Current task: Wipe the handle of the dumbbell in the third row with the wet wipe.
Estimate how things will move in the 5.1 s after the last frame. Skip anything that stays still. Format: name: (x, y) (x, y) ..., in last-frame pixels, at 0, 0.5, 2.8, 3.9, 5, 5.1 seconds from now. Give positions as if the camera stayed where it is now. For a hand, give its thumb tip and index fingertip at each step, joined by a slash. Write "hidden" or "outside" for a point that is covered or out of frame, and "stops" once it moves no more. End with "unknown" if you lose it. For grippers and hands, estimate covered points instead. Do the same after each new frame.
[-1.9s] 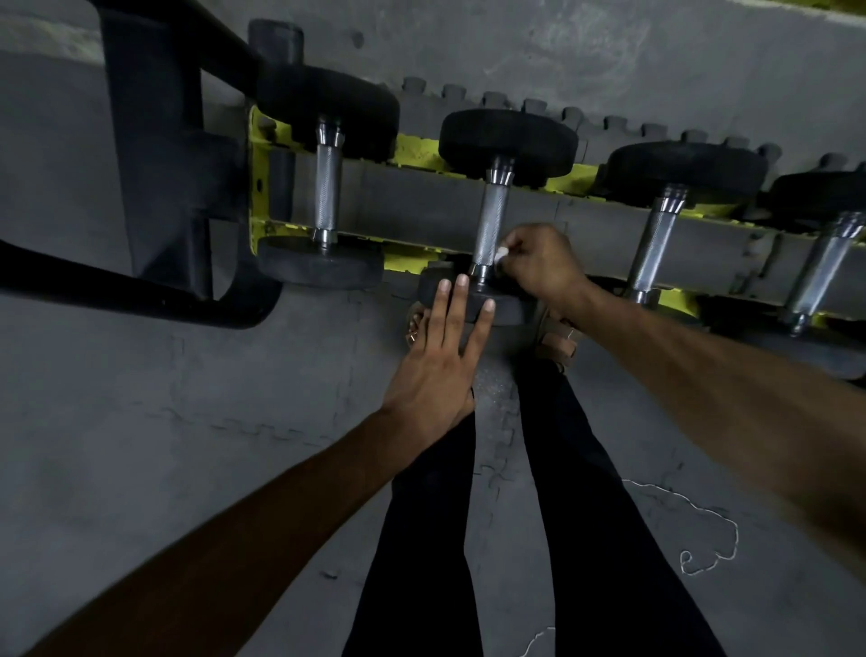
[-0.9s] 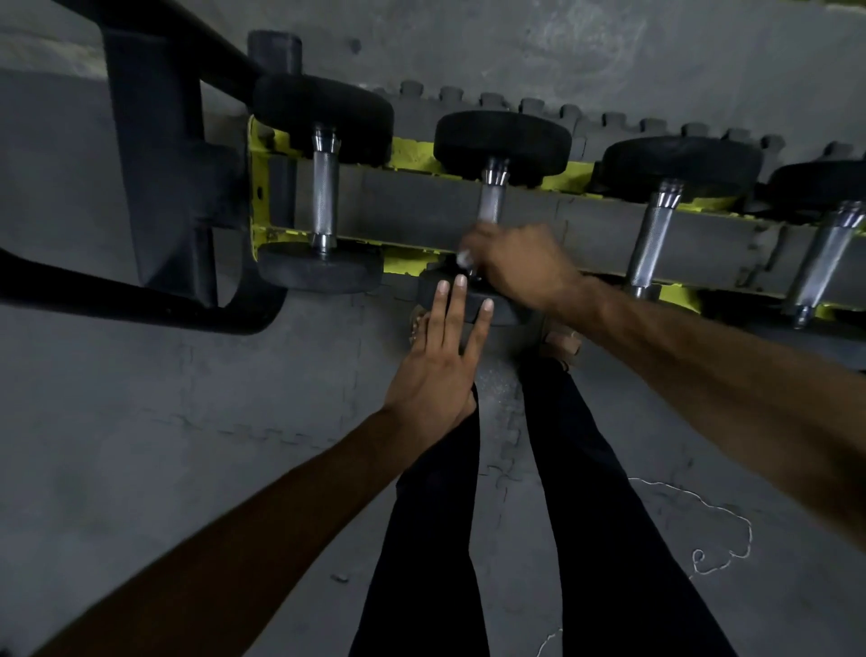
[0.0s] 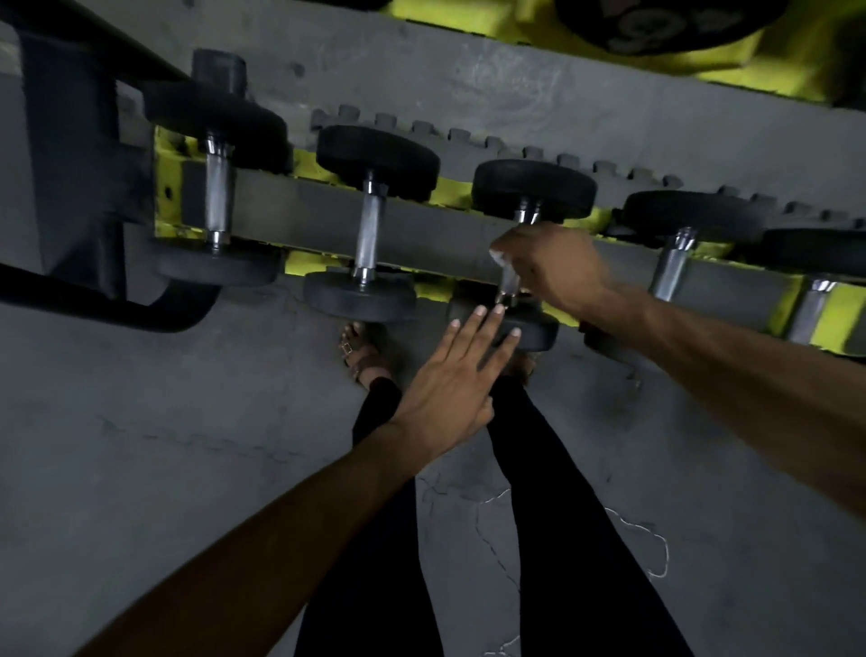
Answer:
small white wet wipe: (498, 256) hidden (496, 283) (508, 213) (515, 222) hidden
left hand: (483, 401)/(506, 326) (504, 404)/(523, 329) (496, 405)/(524, 333) stops
right hand: (521, 262)/(508, 262) (511, 301)/(500, 297) (508, 277)/(512, 275) (540, 221)/(515, 210) (555, 237)/(525, 225) (546, 231)/(518, 213)

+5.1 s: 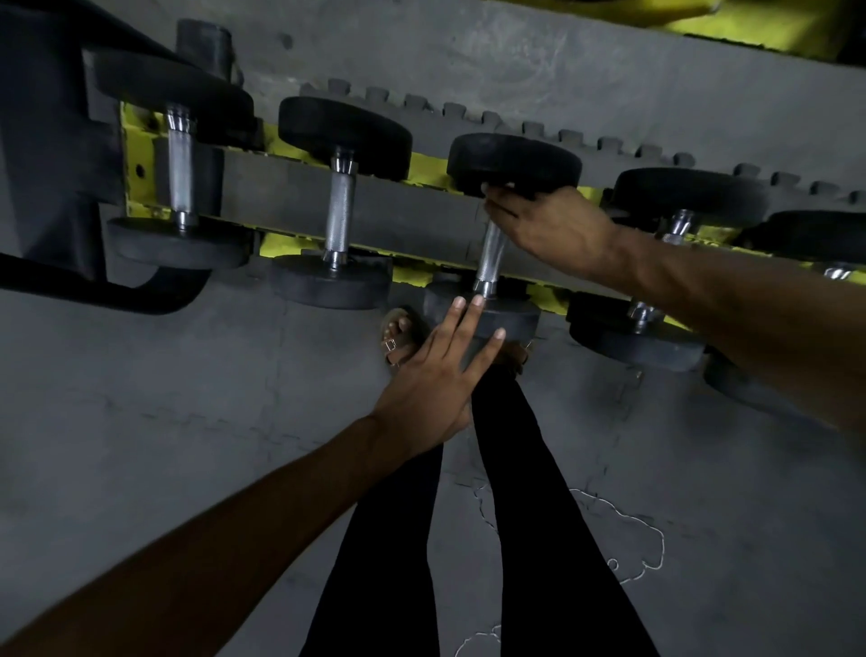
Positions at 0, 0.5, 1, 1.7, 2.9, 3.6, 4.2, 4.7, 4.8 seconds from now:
small white wet wipe: hidden hidden hidden (522, 203) (474, 246) (481, 243) (488, 241) (516, 228) (522, 211)
right hand: (524, 213)/(495, 194) (500, 219)/(496, 221) (493, 290)/(479, 289) (520, 219)/(515, 208) (483, 250)/(485, 245) (489, 291)/(482, 283) (491, 242)/(500, 243) (517, 234)/(515, 234) (525, 215)/(521, 213)

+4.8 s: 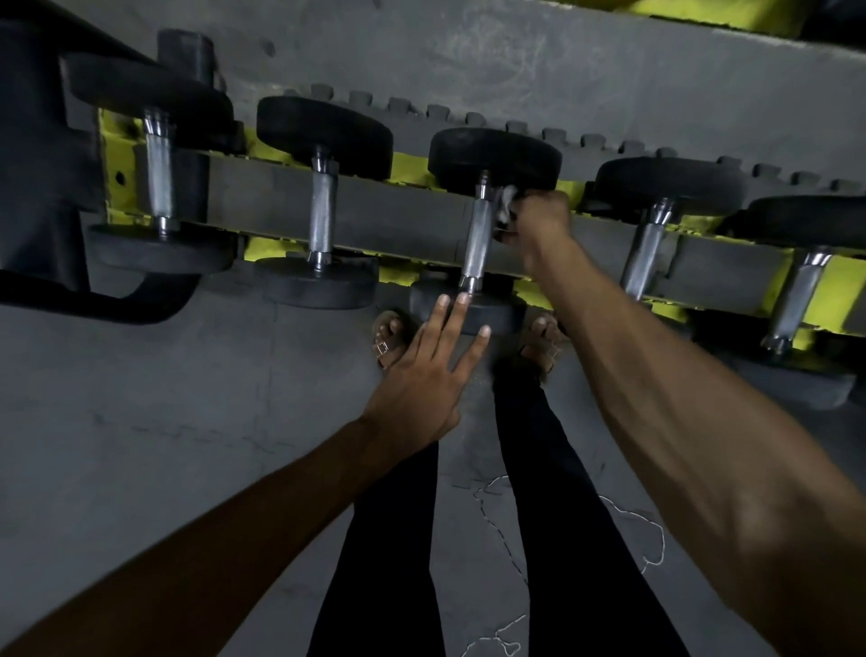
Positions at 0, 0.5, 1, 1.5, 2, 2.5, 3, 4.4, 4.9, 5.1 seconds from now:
small white wet wipe: (505, 206) (500, 209) (494, 199) (482, 228) (471, 256) (474, 281) (500, 219) (465, 216) (451, 286) (455, 259)
right hand: (508, 210)/(504, 207) (502, 202)/(497, 202) (505, 198)/(504, 200) (458, 273)/(466, 267) (481, 248)/(479, 245) (481, 283)/(486, 278) (499, 225)/(496, 218) (484, 221)/(473, 206) (466, 271)/(465, 269) (464, 249)/(472, 246)

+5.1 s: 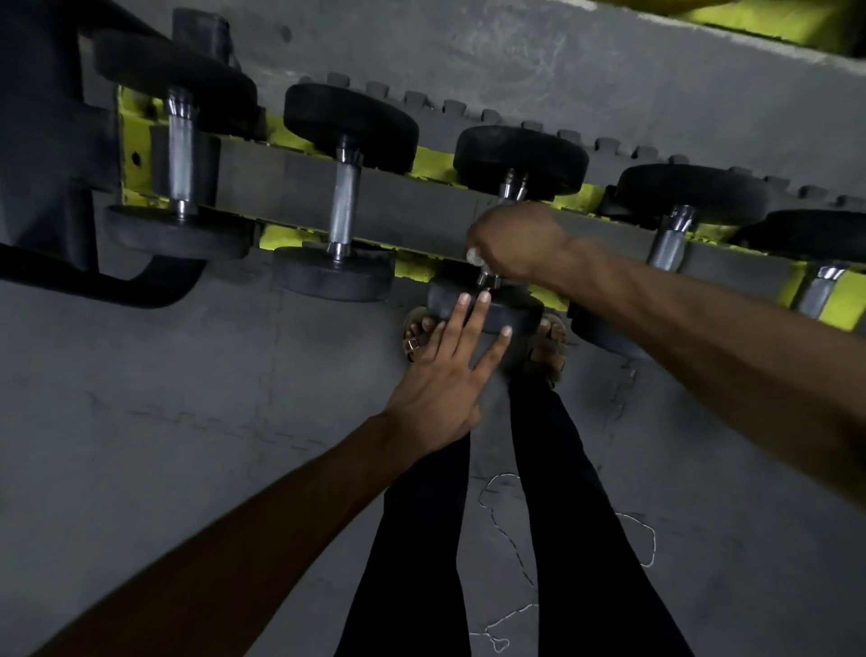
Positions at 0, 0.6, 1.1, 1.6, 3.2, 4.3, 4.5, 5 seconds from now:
small white wet wipe: (475, 256) (490, 283) (523, 215) (524, 201) hidden (519, 214) (511, 251) (516, 201)
right hand: (485, 247)/(491, 244) (512, 285)/(502, 279) (523, 220)/(521, 205) (522, 206)/(509, 199) (465, 257)/(465, 254) (516, 220)/(515, 212) (508, 261)/(503, 252) (523, 200)/(527, 200)

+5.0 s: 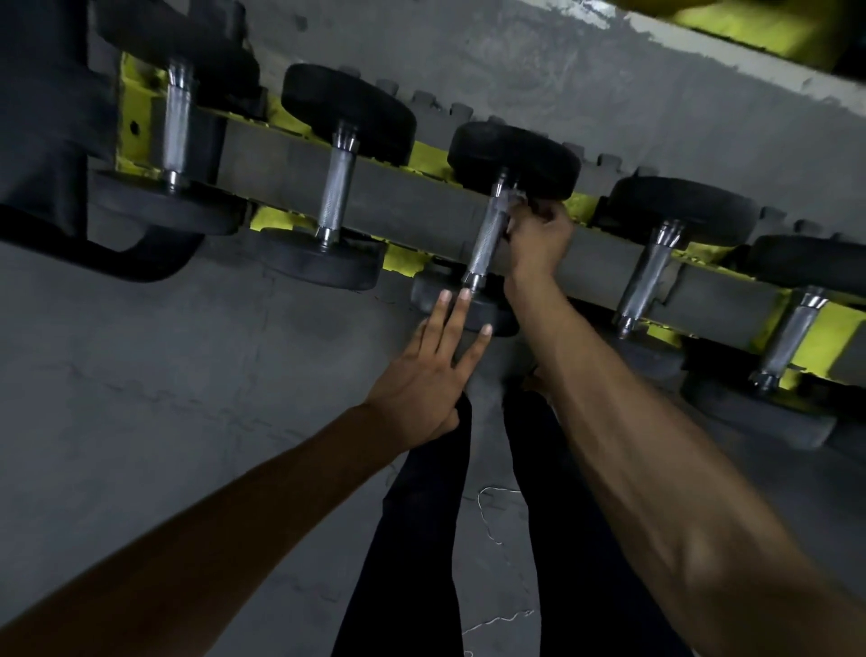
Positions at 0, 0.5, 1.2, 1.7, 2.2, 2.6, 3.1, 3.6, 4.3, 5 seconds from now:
small white wet wipe: (507, 202) (499, 237) (488, 283) (510, 221) (550, 258) (578, 279) (609, 304) (638, 327) (646, 316) (673, 258)
left hand: (452, 405)/(483, 320) (454, 400)/(483, 318) (457, 398)/(483, 318) (461, 404)/(485, 319) (519, 395)/(537, 322) (607, 444)/(637, 372) (613, 447)/(634, 371) (605, 448)/(634, 378) (618, 438)/(637, 367) (605, 419)/(637, 350)
right hand: (514, 202)/(518, 201) (474, 233)/(475, 228) (495, 284)/(493, 286) (502, 227)/(499, 224) (559, 247)/(556, 251) (635, 331)/(624, 321) (615, 314)/(622, 310) (646, 330)/(650, 323) (642, 322)/(646, 325) (668, 259)/(669, 259)

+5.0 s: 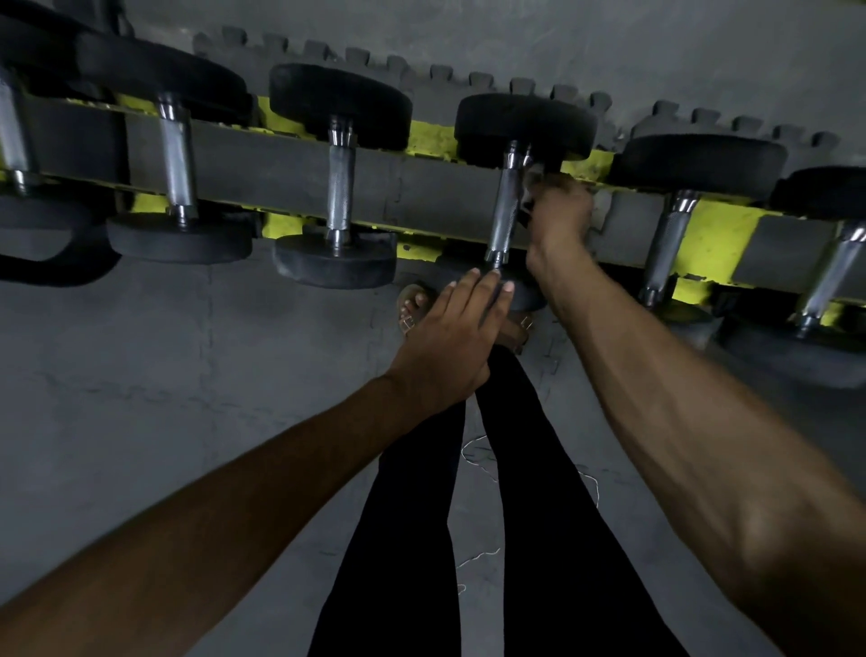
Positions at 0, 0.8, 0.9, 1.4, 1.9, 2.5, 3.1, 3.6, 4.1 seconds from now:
small white wet wipe: (532, 182) (481, 233) (483, 227) (496, 193) (502, 261) (514, 258) (504, 258) (495, 258) (496, 161)
left hand: (472, 356)/(495, 283) (476, 356)/(494, 283) (473, 359)/(490, 286) (475, 367)/(491, 290) (480, 381)/(494, 293) (493, 383)/(496, 291) (490, 374)/(495, 291) (488, 371)/(493, 291) (486, 363)/(494, 287)
right hand: (529, 183)/(526, 183) (485, 233)/(492, 228) (483, 250)/(489, 245) (521, 204)/(504, 198) (510, 261)/(506, 258) (510, 268)/(524, 262) unknown

